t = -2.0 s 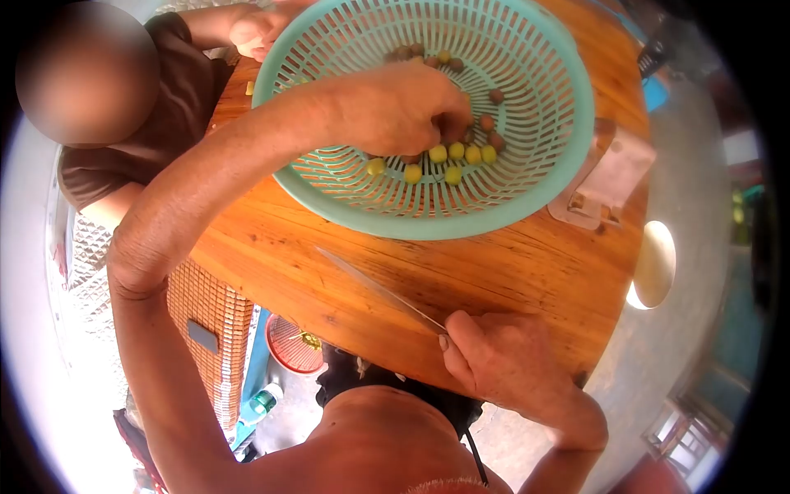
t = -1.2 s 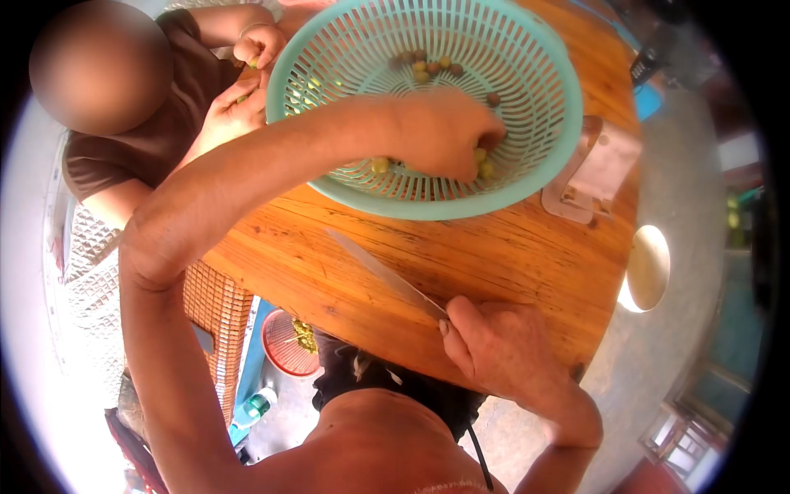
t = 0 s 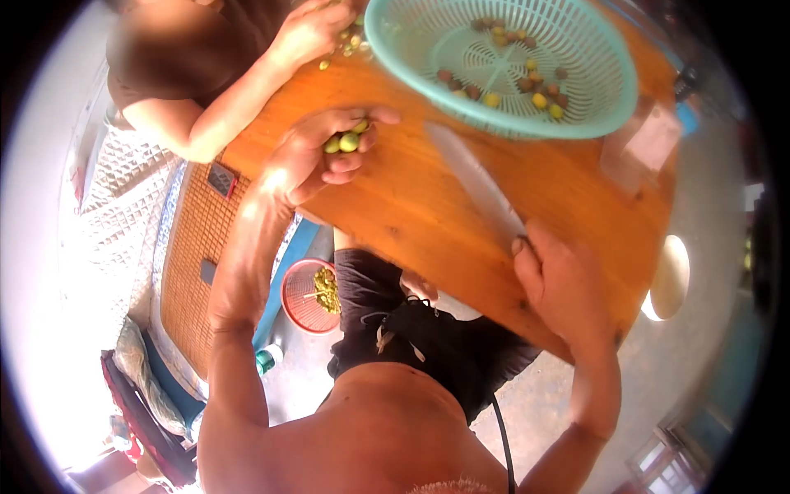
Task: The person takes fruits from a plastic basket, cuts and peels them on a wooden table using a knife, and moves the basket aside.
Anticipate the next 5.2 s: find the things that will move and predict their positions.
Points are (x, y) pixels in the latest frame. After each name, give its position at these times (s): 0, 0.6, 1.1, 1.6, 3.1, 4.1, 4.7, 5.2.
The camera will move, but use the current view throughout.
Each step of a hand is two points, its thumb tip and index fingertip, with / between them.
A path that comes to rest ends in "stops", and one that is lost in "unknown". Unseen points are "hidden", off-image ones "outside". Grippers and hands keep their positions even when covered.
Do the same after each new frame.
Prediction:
kitchen knife: (485, 195) (459, 180) (452, 168) (442, 178) (419, 157) (444, 173) (446, 169) (430, 170)
small green fruit: (359, 126) (389, 148) (412, 166) (413, 166) (413, 166) (392, 133) (389, 101) hidden
small green fruit: (349, 142) hidden hidden (383, 173) (386, 169) (378, 133) (384, 145) (401, 149)
small green fruit: (332, 144) hidden hidden hidden hidden hidden (363, 150) (376, 152)
left hand: (358, 100)/(392, 120) (419, 184)/(417, 161) (414, 175)/(414, 152) (407, 172)/(407, 160) (407, 168)/(407, 156) (373, 143)/(369, 125) (382, 148)/(373, 137) (394, 154)/(391, 143)
right hand: (522, 244)/(529, 251) (492, 216)/(505, 218) (481, 205)/(491, 200) (471, 217)/(478, 208) (447, 198)/(460, 195) (474, 217)/(488, 216) (481, 206)/(496, 205) (461, 204)/(475, 202)

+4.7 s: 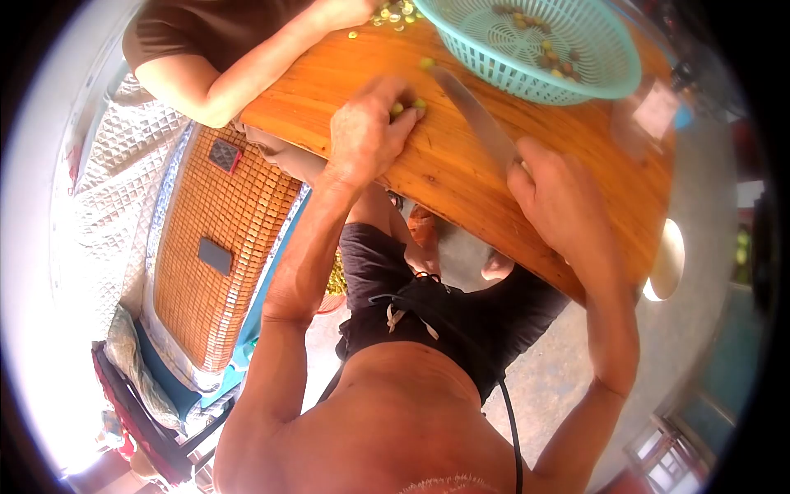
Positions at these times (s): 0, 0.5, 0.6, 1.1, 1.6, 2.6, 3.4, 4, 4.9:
kitchen knife: (484, 127) (469, 127) (468, 126) (473, 126) (458, 114) (488, 116) (498, 118) (468, 126) (444, 104)
small green fruit: (418, 105) (436, 110) (437, 112) (442, 111) (439, 111) (441, 90) hidden hidden hidden
small green fruit: (397, 109) (411, 111) (412, 112) (419, 110) (418, 110) hidden (424, 100) (431, 104) (429, 104)
left hand: (417, 107)/(408, 97) (429, 114)/(426, 103) (431, 115)/(428, 104) (435, 113)/(431, 101) (437, 112)/(433, 101) (435, 96)/(428, 84) (425, 108)/(422, 90) stops
right hand: (519, 163)/(531, 164) (500, 160)/(511, 160) (500, 163)/(511, 163) (507, 165)/(517, 169) (485, 152)/(500, 158) (514, 160)/(521, 166) (523, 158)/(529, 165) (498, 165)/(511, 168) (470, 141)/(485, 146)

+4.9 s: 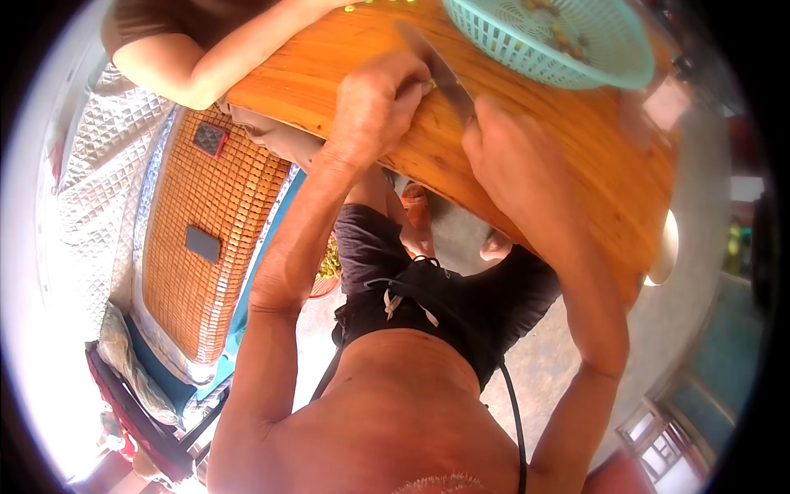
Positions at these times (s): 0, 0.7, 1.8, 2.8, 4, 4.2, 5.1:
kitchen knife: (448, 84) (468, 90) (486, 103) (481, 112) (464, 89) (456, 81) (536, 143)
small green fruit: hidden hidden (452, 102) (454, 101) (452, 103) (452, 103) (413, 18)
left hand: (424, 86)/(422, 73) (428, 81)/(419, 68) (445, 106)/(450, 93) (443, 108)/(444, 94) (445, 105)/(447, 94) (444, 104)/(447, 93) (408, 20)/(401, 13)
right hand: (476, 125)/(492, 131) (494, 130)/(502, 137) (519, 148)/(531, 150) (518, 155)/(526, 159) (495, 136)/(505, 140) (488, 129)/(496, 129) (576, 195)/(587, 202)

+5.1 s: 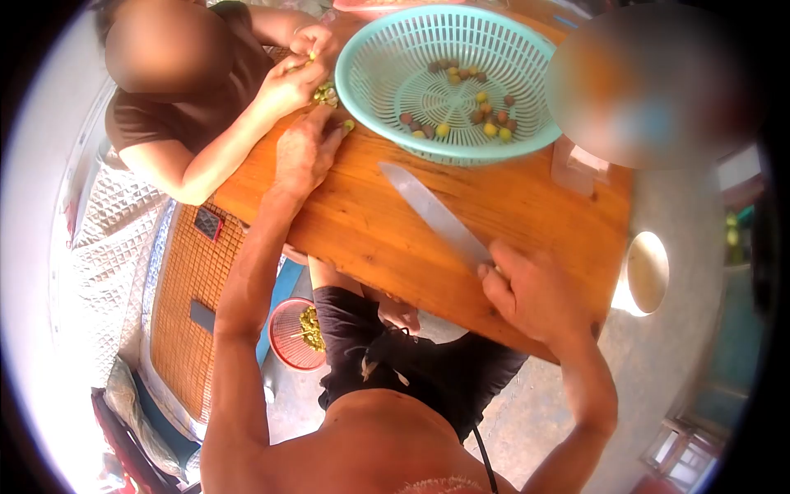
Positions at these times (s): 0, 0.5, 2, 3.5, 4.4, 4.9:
kitchen knife: (449, 228) (438, 241) (440, 241) (442, 236) (433, 211) (407, 206)
small brown fruit: hidden hidden hidden (377, 9) (385, 198) (384, 202)
small yellow-green fruit: (442, 130) (442, 130) (435, 48) (372, 20) hidden hidden
small yellow-green fruit: (418, 135) (418, 135) (428, 47) (355, 29) hidden hidden
left hand: (343, 128)/(338, 121) (429, 121)/(442, 106) (443, 33)/(449, 49) outside/(388, 3) (386, 203)/(386, 190) (380, 206)/(378, 192)
right hand: (492, 268)/(508, 271) (481, 278)/(502, 280) (485, 277)/(503, 280) (480, 274)/(494, 278) (461, 246)/(476, 250) (432, 232)/(448, 236)

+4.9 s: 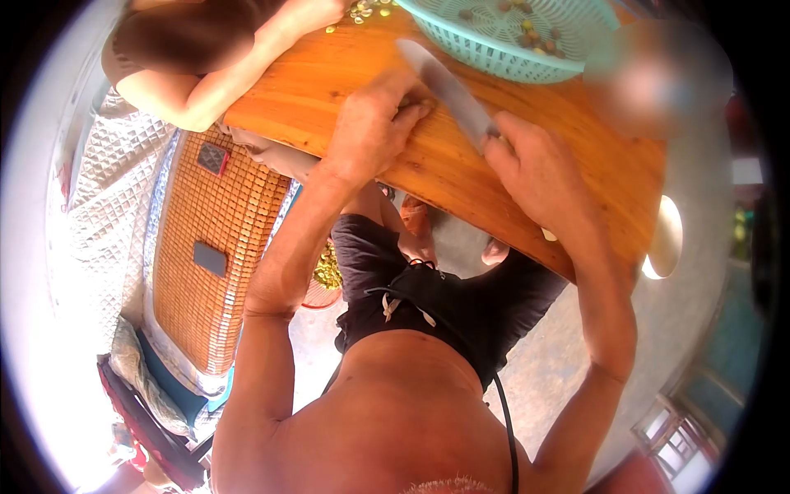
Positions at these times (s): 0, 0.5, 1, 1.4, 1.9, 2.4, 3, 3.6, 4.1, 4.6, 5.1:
kitchen knife: (460, 105) (452, 110) (445, 101) (438, 92) (440, 90) (475, 103) (479, 102) (476, 107) (466, 108) (454, 101) (442, 88)
small brown fruit: (428, 104) (428, 104) (425, 103) (426, 101) (420, 96) (380, 70) hidden hidden hidden hidden hidden
small yellow-green fruit: hidden hidden hidden hidden hidden (360, 72) (394, 79) (430, 89) stops
left hand: (425, 107)/(423, 93) (425, 106)/(418, 94) (423, 103)/(418, 94) (422, 103)/(417, 95) (420, 97)/(413, 86) (389, 71)/(385, 59) (432, 96)/(430, 82) (430, 93)/(425, 77) (425, 94)/(422, 80) stops
right hand: (490, 134)/(503, 143) (487, 143)/(497, 146) (473, 138)/(488, 144) (466, 127)/(479, 132) (470, 128)/(484, 131) (506, 147)/(519, 152) (507, 144)/(517, 156) (506, 148)/(520, 151) (500, 146)/(511, 150) (485, 136)/(498, 141) (465, 118)/(480, 128)

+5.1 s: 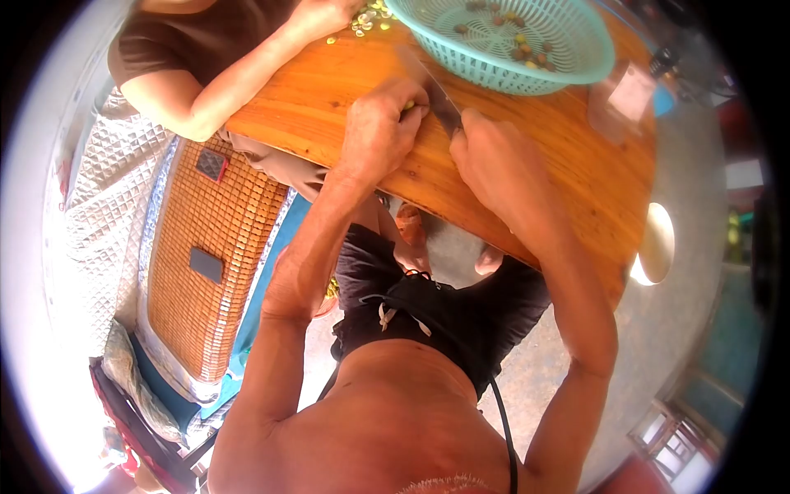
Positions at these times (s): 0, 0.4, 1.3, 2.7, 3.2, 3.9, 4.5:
kitchen knife: (441, 103) (469, 112) (481, 119) (486, 119) (482, 122) (487, 123) (471, 105)
small yellow-green fruit: (426, 106) (403, 96) (349, 78) stops
small yellow-green fruit: (407, 106) hidden hidden (453, 102) stops
left hand: (424, 107)/(422, 98) (418, 92)/(415, 83) (364, 92)/(357, 77) (446, 110)/(442, 96) (445, 110)/(441, 100) (453, 108)/(446, 96) (451, 105)/(444, 95)
right hand: (462, 132)/(476, 141) (497, 145)/(503, 153) (512, 161)/(519, 171) (514, 160)/(523, 171) (510, 159)/(519, 168) (514, 161)/(524, 166) (496, 140)/(508, 150)

